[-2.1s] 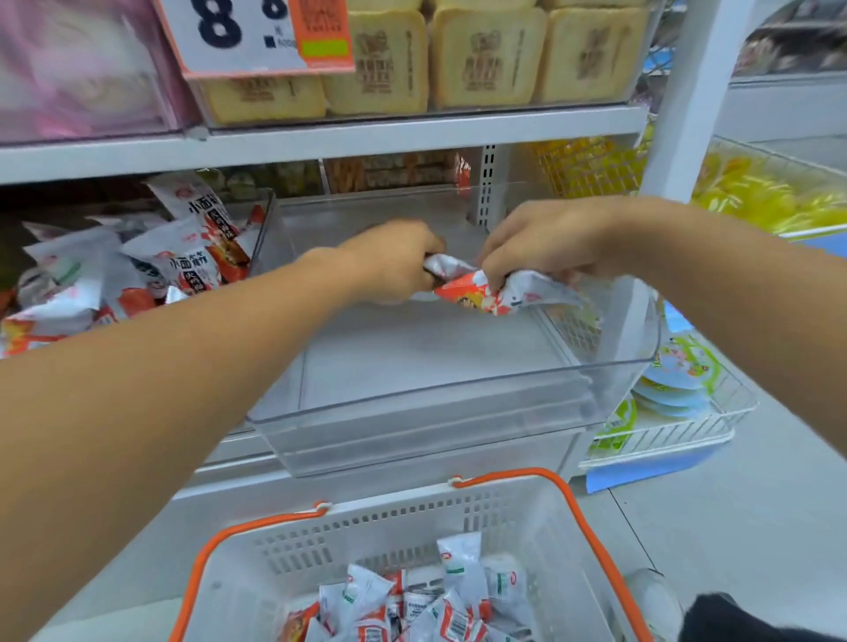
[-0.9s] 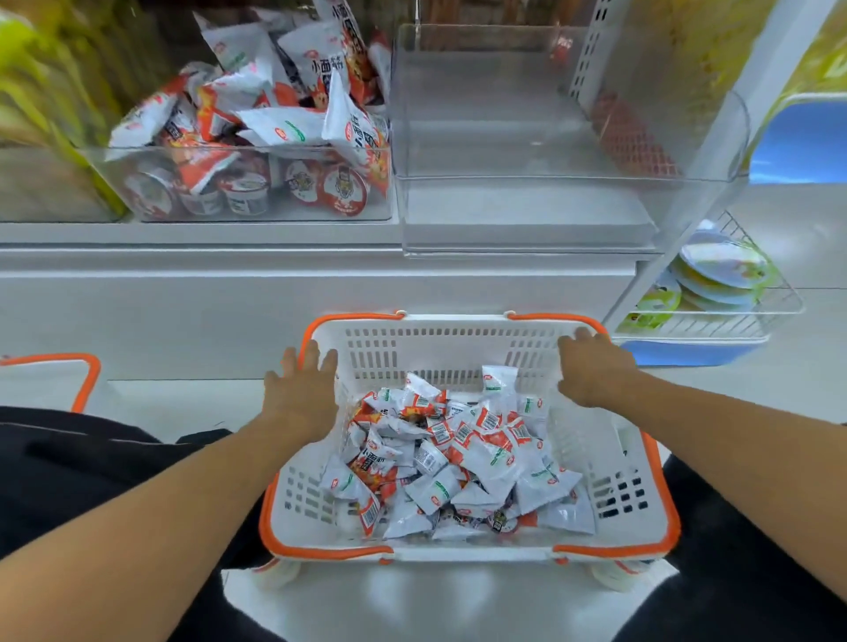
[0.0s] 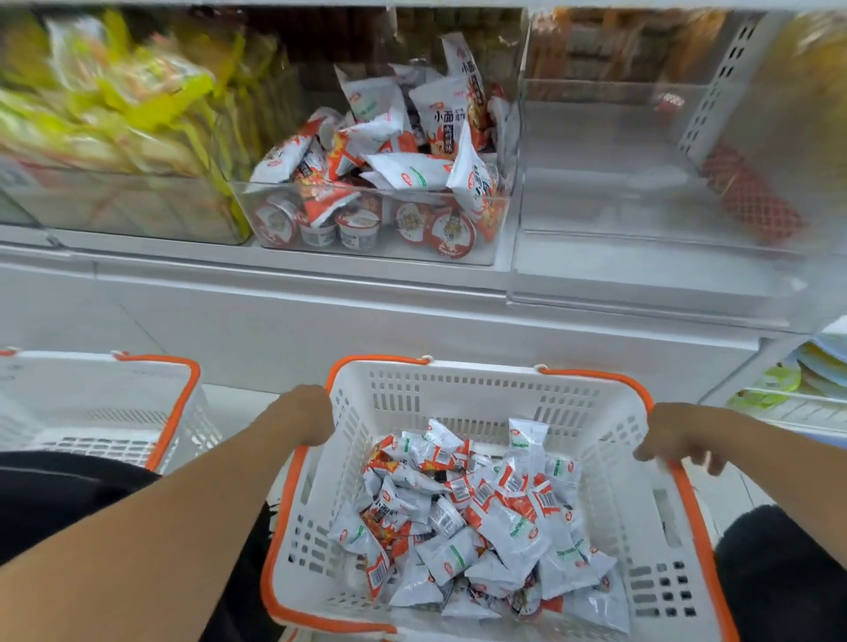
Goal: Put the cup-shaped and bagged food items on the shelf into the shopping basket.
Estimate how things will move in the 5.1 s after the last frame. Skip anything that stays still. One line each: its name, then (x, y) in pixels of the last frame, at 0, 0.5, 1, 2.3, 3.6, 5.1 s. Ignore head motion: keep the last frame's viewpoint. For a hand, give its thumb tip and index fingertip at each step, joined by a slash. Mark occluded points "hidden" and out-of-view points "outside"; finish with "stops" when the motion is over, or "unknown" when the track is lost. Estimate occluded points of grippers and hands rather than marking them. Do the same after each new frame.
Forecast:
white shopping basket with orange handles: (490, 510) (480, 431) stops
clear plastic shelf bin: (662, 212) (662, 212) (677, 179) (649, 153) stops
clear plastic shelf bin: (384, 179) (384, 179) (384, 179) (389, 178) (354, 196) (354, 196)
bunch of white and orange snack bags: hidden hidden hidden hidden (343, 143) (442, 432)
bunch of white and orange snack bags: hidden hidden hidden (400, 158) (384, 189) (526, 464)
left hand: (328, 419)/(320, 409) (545, 222)/(538, 180) (540, 220)/(533, 216) (317, 179)/(328, 186) (340, 150)/(341, 143) (430, 427)/(422, 429)
right hand: (639, 450)/(662, 448) (609, 223)/(613, 169) (637, 234)/(657, 233) (428, 187)/(417, 186) (361, 200)/(368, 169) (519, 462)/(515, 442)

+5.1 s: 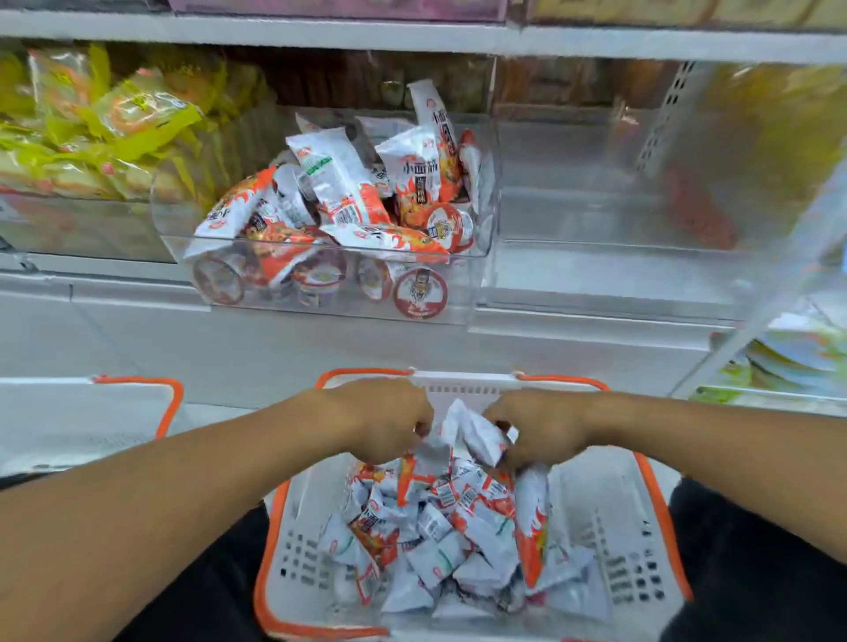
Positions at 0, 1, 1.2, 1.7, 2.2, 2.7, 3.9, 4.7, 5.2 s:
bunch of white and orange snack bags: (258, 212) (284, 205) (293, 194) (251, 107) (442, 405) hidden hidden hidden hidden
bunch of white and orange snack bags: (423, 165) (392, 174) (395, 180) (421, 133) (573, 416) hidden hidden hidden hidden
bunch of white and orange snack bags: hidden hidden hidden hidden (414, 203) (414, 203) (403, 198) (415, 159) (476, 294)
left hand: (420, 439)/(411, 441) (326, 235)/(285, 196) (293, 220)/(278, 192) (268, 119)/(263, 59) (438, 417)/(471, 400) (375, 181)/(343, 148) (345, 195)/(320, 190) (345, 208)/(341, 185) (361, 195)/(345, 159)
right hand: (503, 468)/(498, 450) (364, 189)/(375, 151) (375, 183)/(388, 163) (408, 113)/(397, 96) (543, 409)/(570, 382) (441, 215)/(428, 175) (395, 224)/(405, 197) (426, 183)/(432, 158) unknown

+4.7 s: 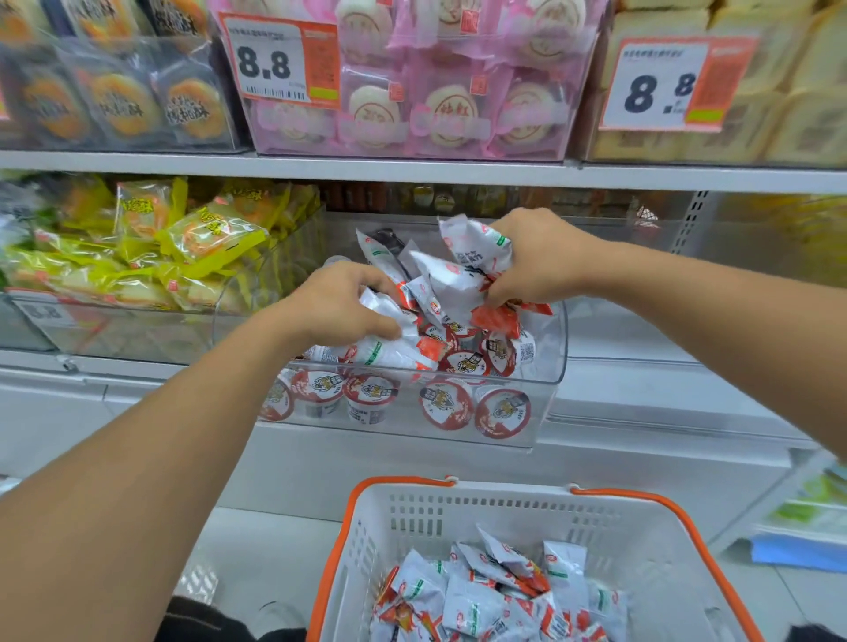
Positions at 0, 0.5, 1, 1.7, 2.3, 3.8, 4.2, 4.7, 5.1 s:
bunch of white and orange snack bags: (390, 334) (438, 360) (492, 621) hidden hidden hidden hidden hidden hidden
bunch of white and orange snack bags: (474, 278) (545, 421) (642, 615) hidden hidden hidden hidden hidden hidden
bunch of small red-lidded cups: hidden hidden (377, 339) (377, 339) (382, 331) (376, 335) (383, 337) (376, 312) (488, 447)
bunch of small red-lidded cups: hidden hidden (475, 335) (475, 335) (461, 330) (473, 337) (457, 322) (450, 307) (602, 432)
left hand: (403, 325)/(399, 302) (461, 351)/(440, 310) (522, 588)/(534, 565) (416, 361)/(373, 305) (401, 334)/(389, 312) (397, 340)/(379, 301) (399, 344)/(390, 302) (385, 303)/(391, 283) (507, 441)/(533, 412)

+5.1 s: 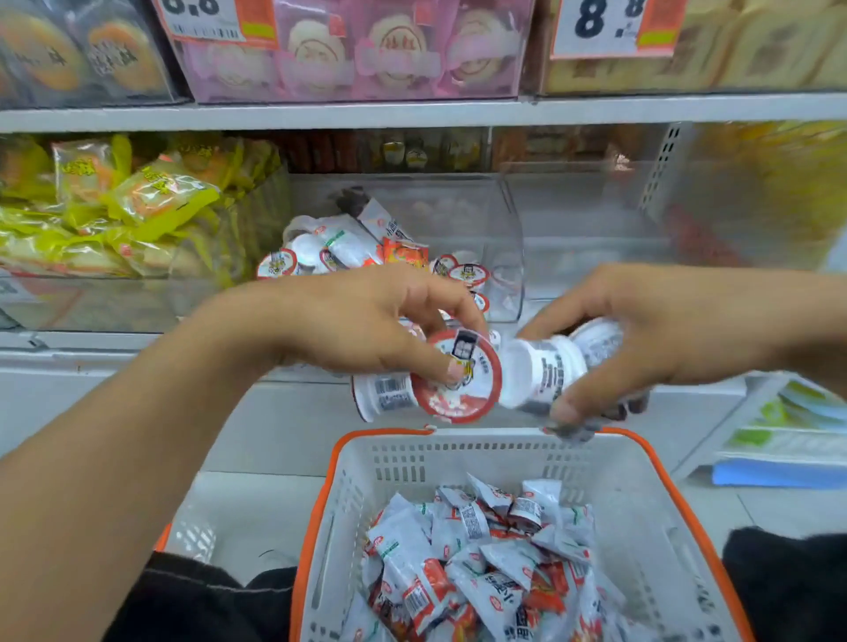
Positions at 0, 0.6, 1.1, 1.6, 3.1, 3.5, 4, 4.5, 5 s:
bunch of small red-lidded cups: (430, 377) (477, 554) hidden hidden hidden hidden hidden hidden hidden
bunch of small red-lidded cups: (562, 371) (548, 528) (548, 528) (548, 528) (548, 528) (548, 528) (548, 528) (548, 528) hidden
bunch of small red-lidded cups: hidden hidden (353, 332) (345, 312) (360, 323) (365, 323) (352, 263) (484, 449) (477, 505)
bunch of small red-lidded cups: hidden hidden (456, 347) (451, 282) (431, 295) (440, 299) (442, 247) (600, 436) (566, 532)
left hand: (461, 378)/(485, 349) (431, 265)/(419, 261) (390, 308)/(373, 300) (368, 299)/(357, 295) (398, 318)/(369, 321) (398, 342)/(370, 329) (388, 255)/(379, 242) (509, 499)/(534, 432) (490, 514)/(495, 485)
right hand: (560, 428)/(528, 395) (497, 356)/(486, 345) (422, 357)/(423, 314) (433, 272)/(441, 266) (413, 312)/(411, 292) (426, 319)/(426, 302) (420, 258)/(409, 226) (574, 460)/(544, 406) (555, 545)/(527, 502)

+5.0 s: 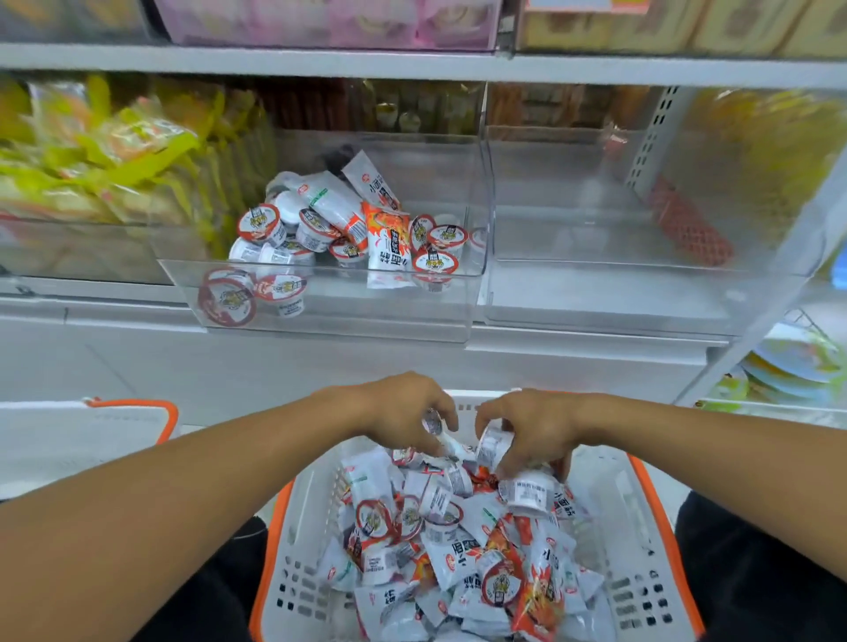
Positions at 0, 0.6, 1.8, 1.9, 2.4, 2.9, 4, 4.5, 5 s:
bunch of small red-lidded cups: (245, 285) (245, 285) (272, 287) (274, 283) (270, 264) (264, 206) hidden hidden hidden
bunch of snack bags and cups: (404, 249) (404, 249) (411, 255) (413, 254) (403, 250) (404, 152) hidden hidden hidden
bunch of small red-lidded cups: hidden hidden hidden hidden hidden hidden (277, 253) (301, 259) (320, 263)
bunch of small red-lidded cups: hidden hidden hidden hidden hidden hidden (343, 247) (363, 258) (379, 261)
left hand: (448, 451)/(456, 428) (322, 245)/(289, 215) (324, 292)/(279, 245) (333, 294)/(278, 229) (309, 246)/(296, 243) (327, 213)/(338, 188) (298, 246)/(277, 208) (288, 272)/(279, 252) (309, 246)/(307, 229)
right hand: (504, 479)/(484, 443) (396, 261)/(388, 196) (394, 297)/(401, 257) (375, 295)/(395, 256) (378, 267)/(389, 253) (384, 205)/(371, 180) (318, 259)/(291, 212) (344, 279)/(311, 237) (354, 276)/(334, 241)

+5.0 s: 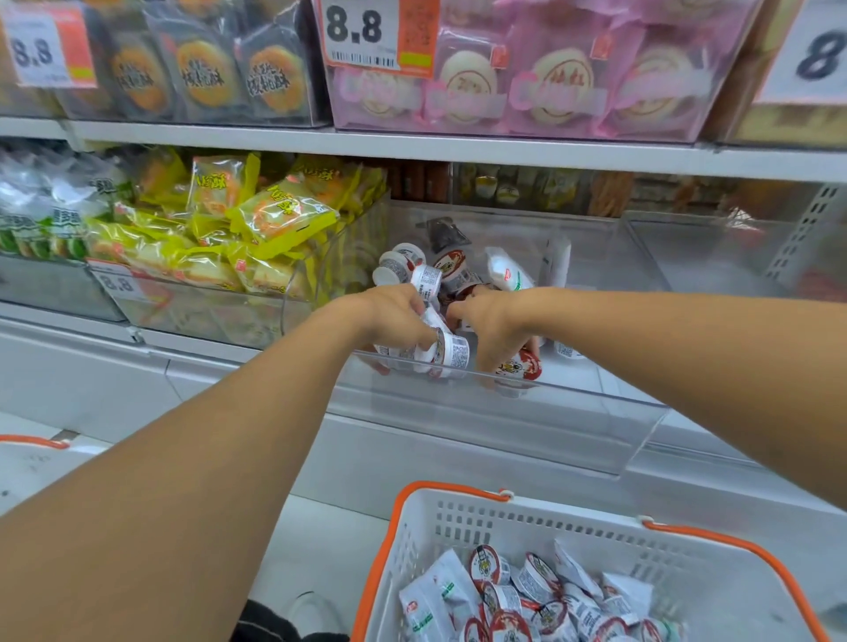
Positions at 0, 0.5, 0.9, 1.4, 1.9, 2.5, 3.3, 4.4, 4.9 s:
bunch of small red-lidded cups: (426, 344) (431, 339) (430, 296) (500, 422) (537, 592) (537, 592) (537, 592) hidden hidden
bunch of small red-lidded cups: (506, 357) (515, 355) (516, 317) (820, 618) outside hidden hidden hidden hidden
small red-lidded cup: hidden hidden hidden hidden (510, 387) (456, 363) (435, 361) outside hidden
bunch of white and orange snack bags: hidden hidden hidden (570, 364) (570, 364) (513, 345) (510, 352) outside (597, 606)
left hand: (431, 335)/(427, 313) (446, 330)/(456, 323) (446, 287)/(461, 279) (583, 500)/(629, 468) (555, 300)/(540, 285) (453, 392)/(459, 341) (440, 392)/(446, 357) (599, 539)/(603, 515) (458, 364)/(441, 277)
right hand: (476, 372)/(451, 326) (492, 358)/(489, 342) (487, 305)/(475, 289) (776, 617)/(677, 520) (632, 477)/(605, 443) (501, 373)/(497, 298) (524, 374)/(517, 348) outside/(657, 602) (518, 350)/(535, 307)

